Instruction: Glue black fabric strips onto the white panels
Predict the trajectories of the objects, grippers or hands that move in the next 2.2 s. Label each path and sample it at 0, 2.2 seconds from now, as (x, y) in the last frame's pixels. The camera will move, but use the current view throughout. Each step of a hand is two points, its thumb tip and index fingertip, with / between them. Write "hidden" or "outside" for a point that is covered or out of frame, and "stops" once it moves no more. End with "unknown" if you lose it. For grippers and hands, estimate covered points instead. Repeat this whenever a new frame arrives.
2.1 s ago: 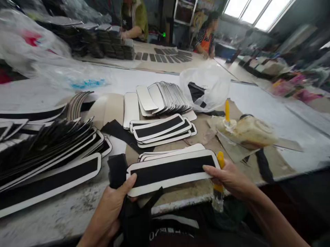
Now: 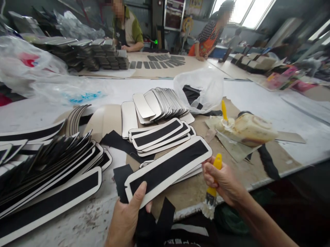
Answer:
yellow-handled glue brush: (213, 185) (223, 170)
white rounded panel: (169, 169) (172, 179)

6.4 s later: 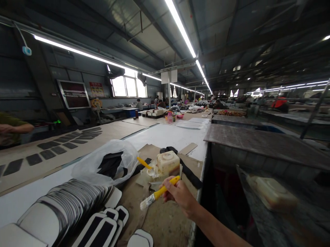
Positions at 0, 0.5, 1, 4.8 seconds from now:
yellow-handled glue brush: (160, 192) outside outside outside
right hand: (164, 180)/(163, 185) outside outside outside

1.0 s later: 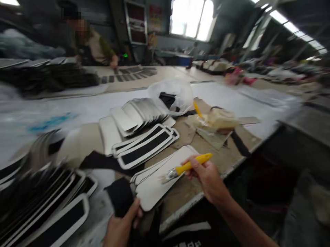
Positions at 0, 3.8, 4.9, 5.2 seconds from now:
yellow-handled glue brush: (186, 167) (215, 178) (152, 182) (151, 183)
bundle of black fabric strips: (123, 202) hidden (111, 219) (113, 216)
black fabric strip: hidden (202, 204) (159, 188) (158, 186)
right hand: (189, 160)/(184, 164) (208, 158)/(203, 163) (137, 191)/(145, 191) (136, 193)/(143, 192)

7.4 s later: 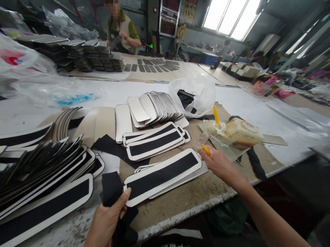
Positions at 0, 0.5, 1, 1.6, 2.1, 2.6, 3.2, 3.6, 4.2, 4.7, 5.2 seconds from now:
yellow-handled glue brush: (213, 158) (213, 175) (209, 183) (208, 166) (210, 167) (208, 171) (208, 170) (205, 171) (199, 153) (211, 132) (182, 172)
bundle of black fabric strips: (114, 196) (110, 210) (107, 217) (106, 191) (110, 196) (105, 199) (104, 203) (102, 201) (102, 180) (108, 177) (129, 183)
white rounded panel: (164, 176) (172, 179) (172, 181) (161, 175) (171, 172) (168, 174) (168, 177) (164, 177) (157, 164) (153, 141) (153, 141)
black fabric strip: (164, 176) (173, 178) (172, 180) (161, 175) (171, 172) (169, 174) (168, 176) (164, 177) (158, 164) (153, 141) (153, 141)
left hand: (132, 189)/(123, 200) (128, 197)/(122, 208) (123, 199)/(121, 206) (129, 183)/(123, 186) (127, 184)/(127, 182) (125, 187)/(125, 182) (121, 194)/(124, 186) (121, 191)/(119, 191) (123, 177)/(113, 191) (127, 175)/(122, 182) (146, 183)/(145, 180)
right hand: (199, 149)/(200, 155) (194, 165)/(200, 169) (201, 165)/(204, 170) (192, 157)/(199, 165) (194, 158)/(201, 165) (192, 161)/(199, 165) (192, 162)/(196, 165) (192, 158)/(198, 166) (184, 135)/(191, 147) (205, 122)/(201, 129) (181, 164)/(179, 167)

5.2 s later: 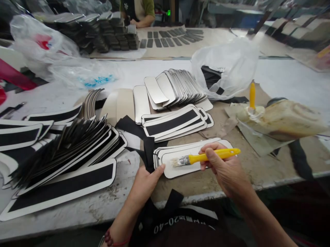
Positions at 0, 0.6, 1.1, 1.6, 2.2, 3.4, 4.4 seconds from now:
yellow-handled glue brush: (205, 157) (237, 156) (258, 163) (212, 184) (183, 198) (195, 210) (268, 170)
bundle of black fabric strips: (149, 161) (148, 162) hidden hidden (149, 190) (147, 206) (133, 180)
left hand: (165, 163)/(164, 160) (165, 166)/(161, 172) unknown
right hand: (205, 149)/(202, 152) (234, 153)/(231, 154) (248, 160)/(244, 156) (210, 181)/(203, 178) (156, 188)/(167, 186) (170, 215)/(181, 216) (247, 163)/(241, 168)

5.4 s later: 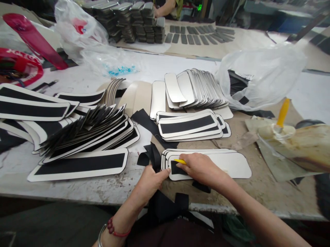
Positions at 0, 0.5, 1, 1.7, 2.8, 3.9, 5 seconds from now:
yellow-handled glue brush: (195, 166) (200, 168) (265, 174) (255, 167) (281, 170) (276, 192) (252, 146)
bundle of black fabric strips: (154, 165) (153, 161) (153, 160) (158, 158) (158, 159) (141, 174) (146, 140)
white rounded panel: (209, 166) (209, 166) (209, 166) (209, 166) (207, 166) (205, 170) (193, 147)
black fabric strip: (196, 177) (195, 177) (203, 167) (201, 166) (204, 166) (205, 173) (194, 145)
left hand: (172, 168)/(169, 165) (175, 167)/(170, 164) (174, 165)/(167, 170) (176, 164)/(162, 174) (174, 165)/(161, 176) (160, 172)/(154, 178) (161, 143)/(155, 148)
right hand: (179, 164)/(182, 166) (181, 167)/(187, 167) (234, 162)/(240, 166) (227, 158)/(232, 160) (254, 153)/(257, 164) (258, 168)/(263, 180) (233, 131)/(231, 140)

